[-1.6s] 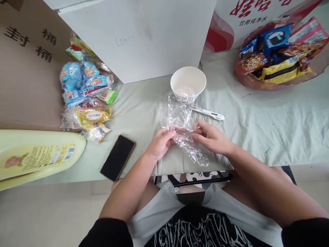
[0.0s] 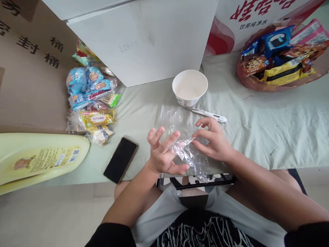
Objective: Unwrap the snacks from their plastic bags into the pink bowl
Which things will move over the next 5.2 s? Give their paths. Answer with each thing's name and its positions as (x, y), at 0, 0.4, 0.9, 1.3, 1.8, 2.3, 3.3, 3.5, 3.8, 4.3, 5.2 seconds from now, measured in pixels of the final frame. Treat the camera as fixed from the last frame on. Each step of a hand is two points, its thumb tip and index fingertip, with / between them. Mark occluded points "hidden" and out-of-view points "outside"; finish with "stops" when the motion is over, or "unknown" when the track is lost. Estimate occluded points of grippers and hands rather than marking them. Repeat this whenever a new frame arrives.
clear plastic wrap: (185, 143) (188, 152) (186, 145) (186, 148) (182, 140) (184, 140) (186, 140) (184, 133) (186, 128) (189, 138) (181, 133)
left hand: (189, 168)/(178, 152) (175, 151)/(182, 145) (180, 137)/(182, 133) (173, 137)/(178, 139) (158, 128)/(160, 127) (180, 134)/(179, 134) (168, 133)/(174, 139) (176, 138)/(175, 135) (171, 132)/(166, 126) (188, 143)/(188, 127) (180, 134)/(173, 131)
right hand: (192, 140)/(192, 140) (195, 138)/(196, 134) (190, 144)/(189, 130) (192, 134)/(194, 137) (193, 134)/(197, 139) (191, 137)/(194, 139) (204, 132)/(198, 137) (196, 134)/(196, 127) (195, 131)/(196, 119) (187, 145)/(193, 147) (195, 132)/(198, 131)

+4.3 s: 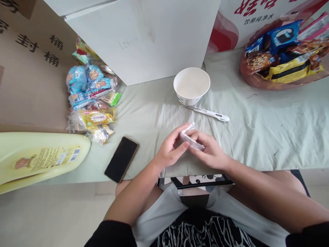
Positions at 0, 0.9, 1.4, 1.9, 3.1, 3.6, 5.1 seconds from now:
clear plastic wrap: (190, 138) (183, 132) (188, 84) hidden hidden hidden hidden
clear plastic wrap: (94, 117) (94, 117) (94, 117) (94, 117) (151, 137) (175, 138) (174, 121)
yellow snack packets: (98, 117) (98, 117) (98, 117) (98, 117) (142, 137) (168, 133) (170, 124)
white utility knife: (211, 114) (211, 114) (211, 114) (211, 114) (204, 113) (212, 131) (212, 120)
left hand: (189, 143)/(189, 126) (181, 134)/(174, 130) (186, 91)/(184, 93) (203, 78)/(199, 83) (109, 127)/(137, 124) (150, 119)/(170, 120) (173, 125)/(162, 118)
right hand: (189, 145)/(194, 147) (197, 132)/(200, 131) (211, 128)/(211, 129) (215, 125)/(215, 126) (212, 122)/(209, 113) (205, 135)/(204, 133) (207, 122)/(203, 126)

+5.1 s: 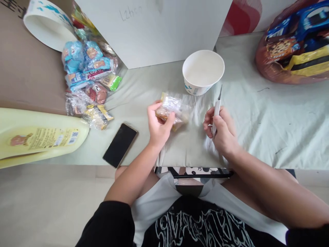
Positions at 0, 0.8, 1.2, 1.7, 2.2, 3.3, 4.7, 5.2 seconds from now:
clear plastic wrap: (176, 110) (177, 113) (184, 119) (181, 116) (163, 106) (186, 118) (172, 123) (166, 122)
yellow snack packets: (171, 113) (171, 116) (178, 118) (174, 116) (160, 111) (187, 118) (203, 120) (198, 121)
white utility knife: (217, 112) (210, 113) (202, 115) (194, 121) (206, 112) (219, 113) stops
left hand: (174, 114)/(163, 106) (175, 113)/(163, 107) (183, 119)/(174, 111) (181, 119)/(169, 112) (154, 105)/(145, 104) (154, 110)/(149, 102) (118, 111)/(132, 122) unknown
right hand: (211, 113)/(206, 117) (203, 122)/(201, 121) (198, 123)/(195, 119) (195, 127)/(194, 119) (206, 118)/(204, 111) (223, 120)/(220, 108) (215, 120)/(194, 114) (224, 115)/(193, 112)

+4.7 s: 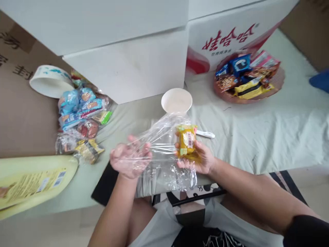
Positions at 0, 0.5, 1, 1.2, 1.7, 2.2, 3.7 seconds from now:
clear plastic wrap: (157, 151) (151, 149) (146, 148) (159, 137) (158, 131) (165, 155) (158, 165)
yellow snack packets: (187, 141) (182, 143) (199, 129) (217, 112) (226, 80) stops
right hand: (191, 143)/(178, 138) (197, 138)/(175, 137) (212, 129)/(199, 116) (230, 110)/(243, 90) outside (194, 164)/(182, 161) (192, 167)/(179, 156)

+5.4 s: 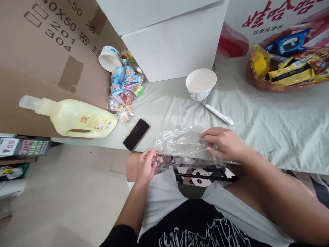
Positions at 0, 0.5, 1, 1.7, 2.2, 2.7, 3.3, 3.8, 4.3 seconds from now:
clear plastic wrap: (186, 143) (184, 131) (179, 130) (183, 125) (180, 136) (178, 134) (183, 132) (183, 126) (186, 123)
left hand: (157, 150)/(154, 158) (156, 130)/(153, 137) (148, 140)/(149, 144) (155, 141)/(154, 142) (155, 145)/(155, 146) (151, 139)/(154, 145) (154, 131)/(155, 139) (154, 121)/(154, 129) (155, 117)/(153, 114)
right hand: (208, 144)/(210, 148) (211, 137)/(214, 142) (205, 138)/(206, 143) (210, 130)/(215, 144) (206, 146)/(211, 152) (207, 133)/(206, 140) (210, 129)/(211, 135) (212, 124)/(211, 129) (219, 127)/(216, 123)

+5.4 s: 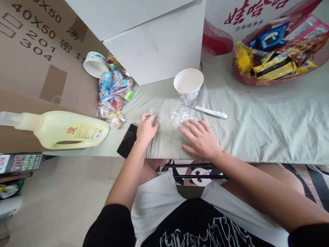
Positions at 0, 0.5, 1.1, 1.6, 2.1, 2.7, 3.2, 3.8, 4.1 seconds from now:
clear plastic wrap: (172, 117) (182, 118) (174, 143) (184, 150) (183, 140) (179, 121) (182, 117) (180, 123) (179, 123)
left hand: (157, 124)/(157, 116) (171, 132)/(167, 119) (176, 131)/(177, 120) (181, 134)/(179, 126) (186, 121)/(186, 117) (171, 119)/(165, 105) (172, 118)/(172, 120) (170, 117)/(171, 119) (160, 110)/(167, 119)
right hand: (184, 142)/(179, 130) (196, 128)/(194, 131) (202, 133)/(205, 117) (198, 133)/(194, 121) (193, 128)/(193, 112) (187, 118)/(190, 107) (186, 116)/(188, 119) (186, 120)/(185, 121) (195, 110)/(189, 123)

